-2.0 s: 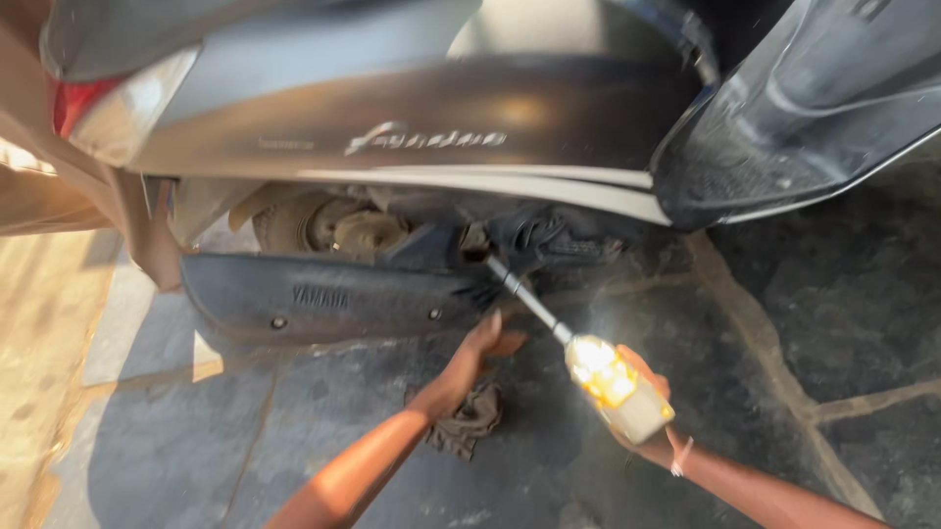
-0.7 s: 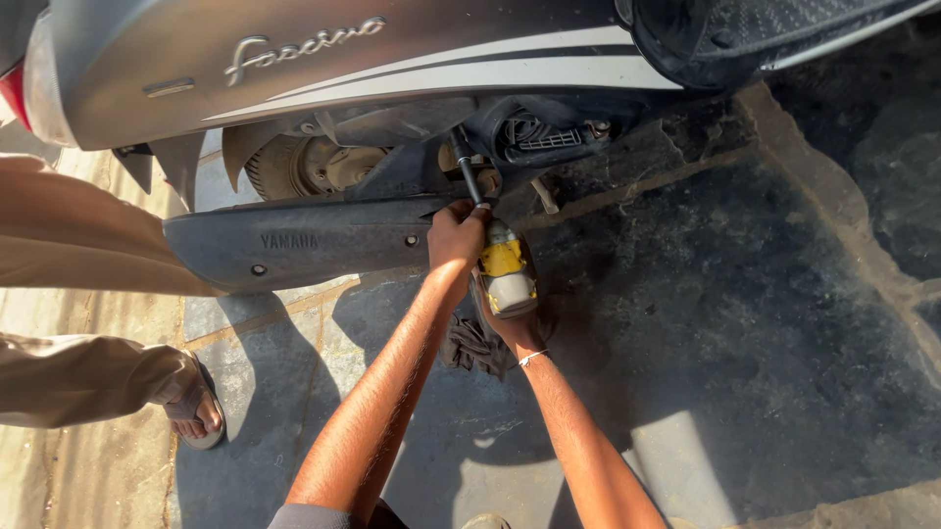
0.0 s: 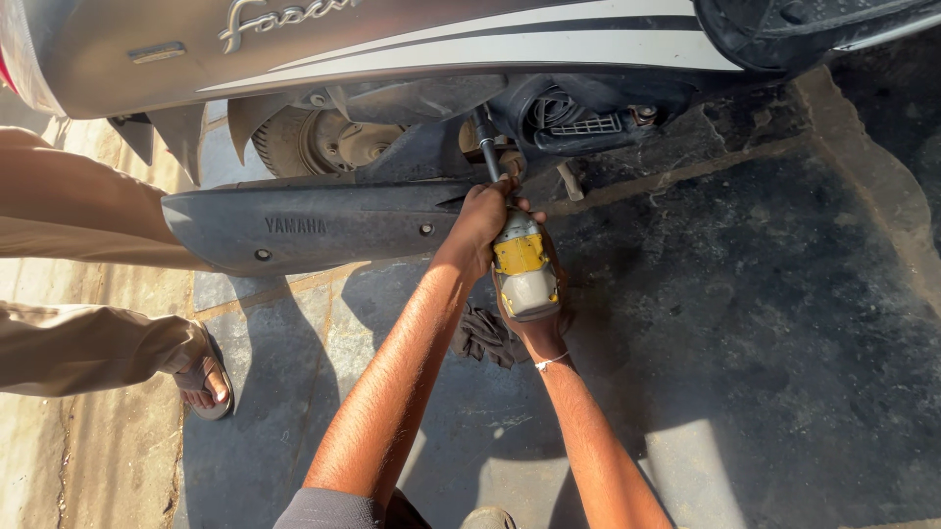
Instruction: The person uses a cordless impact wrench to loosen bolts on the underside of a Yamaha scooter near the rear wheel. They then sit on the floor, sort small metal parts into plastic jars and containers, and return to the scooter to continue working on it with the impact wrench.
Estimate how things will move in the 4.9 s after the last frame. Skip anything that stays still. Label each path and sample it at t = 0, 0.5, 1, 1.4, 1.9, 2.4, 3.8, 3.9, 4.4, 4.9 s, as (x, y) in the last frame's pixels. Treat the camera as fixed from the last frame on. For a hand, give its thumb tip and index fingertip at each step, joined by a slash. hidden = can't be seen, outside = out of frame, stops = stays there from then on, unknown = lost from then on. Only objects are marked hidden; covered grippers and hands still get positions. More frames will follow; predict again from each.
yellow cordless impact wrench: (522, 262) (531, 261) (531, 263) (529, 261) (527, 260) (525, 261) (527, 267) (524, 272) (534, 274) (584, 311)
left hand: (505, 175)/(515, 188) (514, 176)/(520, 187) (513, 180)/(518, 188) (512, 177)/(518, 187) (513, 174)/(520, 186) (510, 175)/(521, 188) (512, 174)/(528, 192) (511, 178)/(527, 192) (525, 186)/(520, 195) (485, 122)/(476, 139)
right hand: (492, 272)/(515, 234) (501, 266)/(511, 249) (502, 268)/(518, 246) (501, 267)/(517, 242) (502, 267)/(523, 237) (499, 263)/(520, 229) (500, 272)/(524, 244) (500, 275)/(528, 240) (504, 275)/(524, 263) (543, 301)/(551, 309)

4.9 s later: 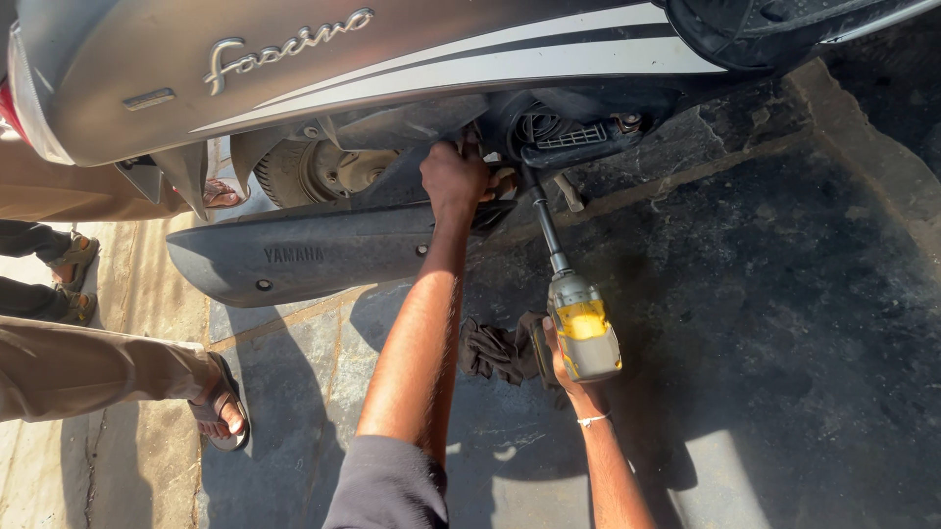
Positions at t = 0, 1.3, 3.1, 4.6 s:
yellow cordless impact wrench: (582, 320) (686, 306) hidden hidden
left hand: (473, 140)/(466, 158) (583, 294)/(602, 284) unknown
right hand: (545, 314)/(554, 321) (645, 305)/(678, 285) unknown

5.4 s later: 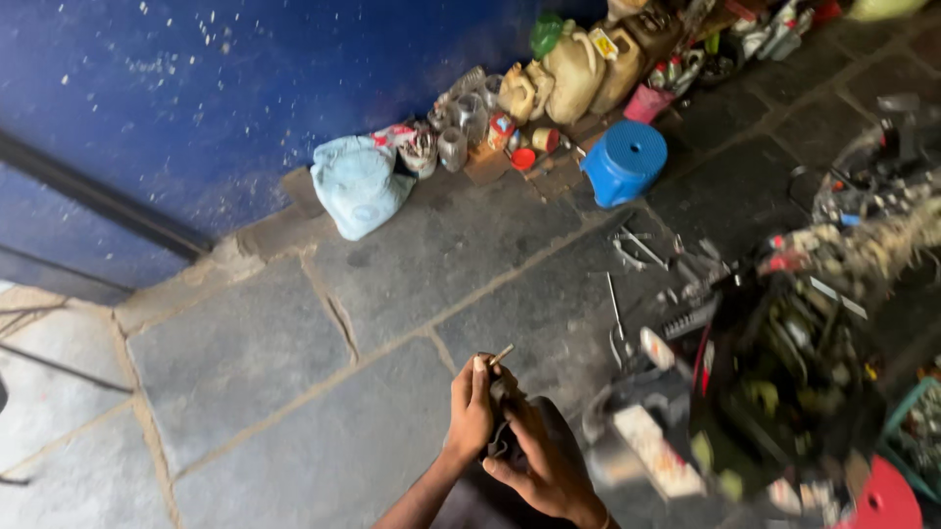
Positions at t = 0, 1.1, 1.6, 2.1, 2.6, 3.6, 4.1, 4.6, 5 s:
gray-brown rag: (501, 419) (546, 82) (512, 122) (465, 140) (471, 152) (483, 174) (484, 183) (514, 195) (525, 203)
steel bolt: (501, 356) (552, 87) (500, 131) hidden hidden hidden hidden hidden hidden
ribbed clear plastic jar of washers: (453, 148) (453, 148) (453, 148) (453, 148) (453, 148) (457, 154) (460, 159) (476, 169) (486, 175)
left hand: (480, 360)/(500, 374) (542, 64)/(545, 83) (494, 112)/(502, 124) (463, 134)/(461, 139) (485, 151)/(484, 156) (492, 148)/(488, 156) (494, 161)/(494, 172) (532, 171)/(526, 172) (546, 180)/(545, 177)
right hand: (491, 463)/(504, 403) (559, 60)/(560, 57) (519, 105)/(521, 105) (505, 131)/(490, 108) (501, 129)/(488, 103) (497, 115)/(490, 98) (484, 133)/(479, 136) (492, 168)/(488, 173) (500, 178)/(495, 182)

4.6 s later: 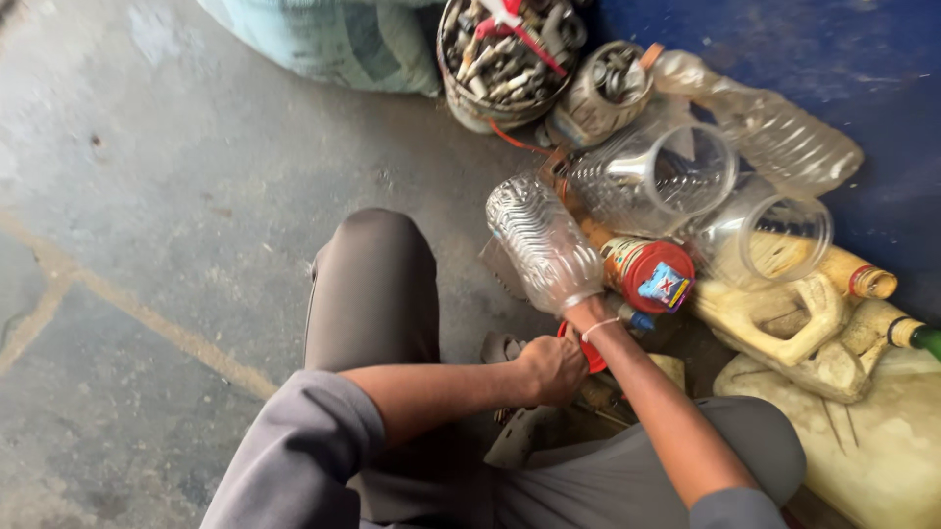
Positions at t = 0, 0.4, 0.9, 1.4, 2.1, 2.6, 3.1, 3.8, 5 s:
gray-brown rag: (503, 353) (505, 366) (501, 367) (463, 322) (451, 311) (447, 321) (467, 328) stops
ribbed clear plastic jar of washers: (541, 242) (531, 271) (529, 250) (518, 246) (521, 242) (488, 242) (521, 232) (511, 231) (510, 230)
left hand: (572, 380)/(571, 362) (567, 409)/(578, 397) (536, 431)/(546, 415) (511, 352)/(513, 339) (510, 308)/(507, 306) (524, 305)/(512, 275) (513, 285)/(549, 220) (496, 297)/(558, 246) (488, 282)/(532, 221)
right hand: (554, 282)/(543, 273) (535, 306)/(527, 294) (532, 267)/(523, 254) (517, 258)/(508, 245) (522, 258)/(513, 242) (460, 246)/(449, 231) (502, 239)/(492, 224) (513, 282)/(495, 268) (547, 286)/(539, 273)

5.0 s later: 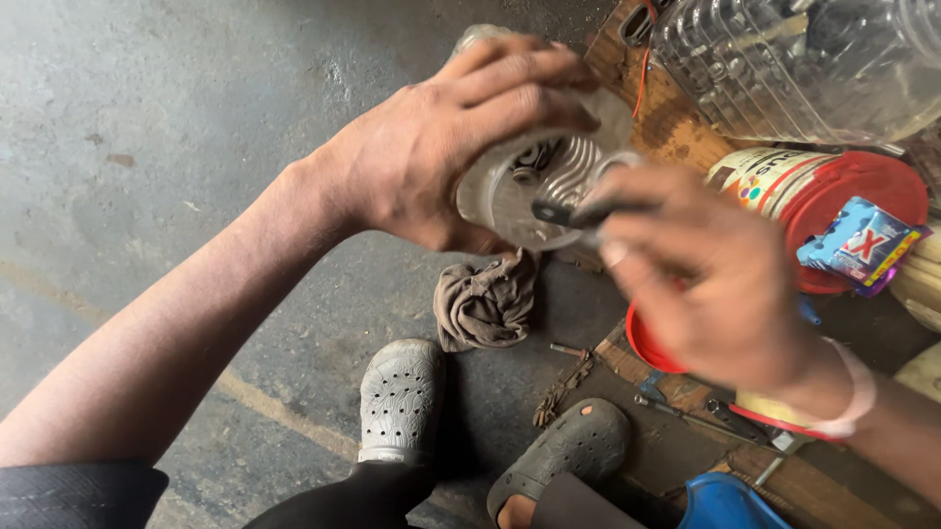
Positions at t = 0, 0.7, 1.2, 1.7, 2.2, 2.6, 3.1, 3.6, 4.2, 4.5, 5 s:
ribbed clear plastic jar of washers: (537, 147) (477, 138) (510, 165) (470, 158) (485, 167) (477, 170) (453, 141) (435, 154) (472, 186) (466, 170) (460, 164)
bunch of dark metal bracket and rings: (585, 213) (627, 243) (634, 196) (613, 198) stops
left hand: (503, 248)/(581, 123) (473, 223)/(472, 72) (503, 234)/(475, 158) (477, 226)/(596, 127) (512, 229)/(618, 124) (499, 230)/(597, 115) (472, 202)/(573, 85) (417, 205)/(491, 106) (457, 249)/(552, 164) (493, 256)/(608, 167) (483, 227)/(589, 146)
right hand: (614, 254)/(599, 231) (673, 246)/(648, 206) (624, 212)/(615, 181) (684, 254)/(677, 218) (687, 283)/(675, 248) (689, 282)/(683, 240) (689, 279)/(682, 240) (680, 275)/(673, 240) (651, 275)/(642, 242) (660, 288)/(649, 257) (664, 293)/(651, 263)

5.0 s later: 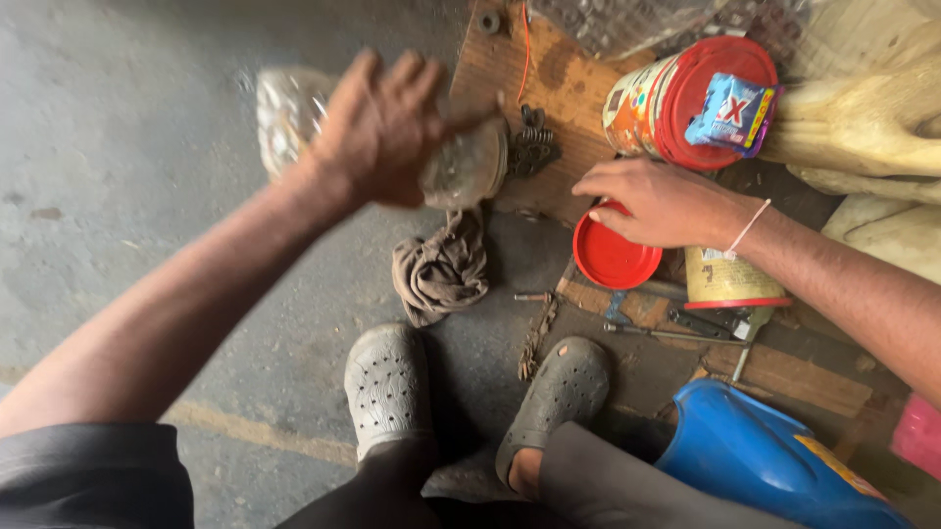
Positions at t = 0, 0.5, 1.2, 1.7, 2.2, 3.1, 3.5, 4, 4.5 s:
ribbed clear plastic jar of washers: (382, 138) (356, 127) (338, 137) (361, 121) (347, 126) (319, 161) (251, 166) (229, 200) (211, 212)
left hand: (420, 195)/(493, 94) (403, 182)/(468, 75) (382, 193)/(459, 94) (403, 176)/(491, 86) (369, 178)/(450, 73) (329, 237)/(244, 129) (287, 257)/(145, 161) (290, 264)/(149, 203) (316, 294)/(243, 298)
right hand: (598, 216)/(581, 194) (599, 219)/(581, 198) (599, 222)/(582, 198) (595, 228)/(580, 203) (598, 228)/(581, 205) (545, 215)/(522, 194) (526, 189)/(503, 175) (493, 145)/(471, 142) (500, 191)/(516, 195)

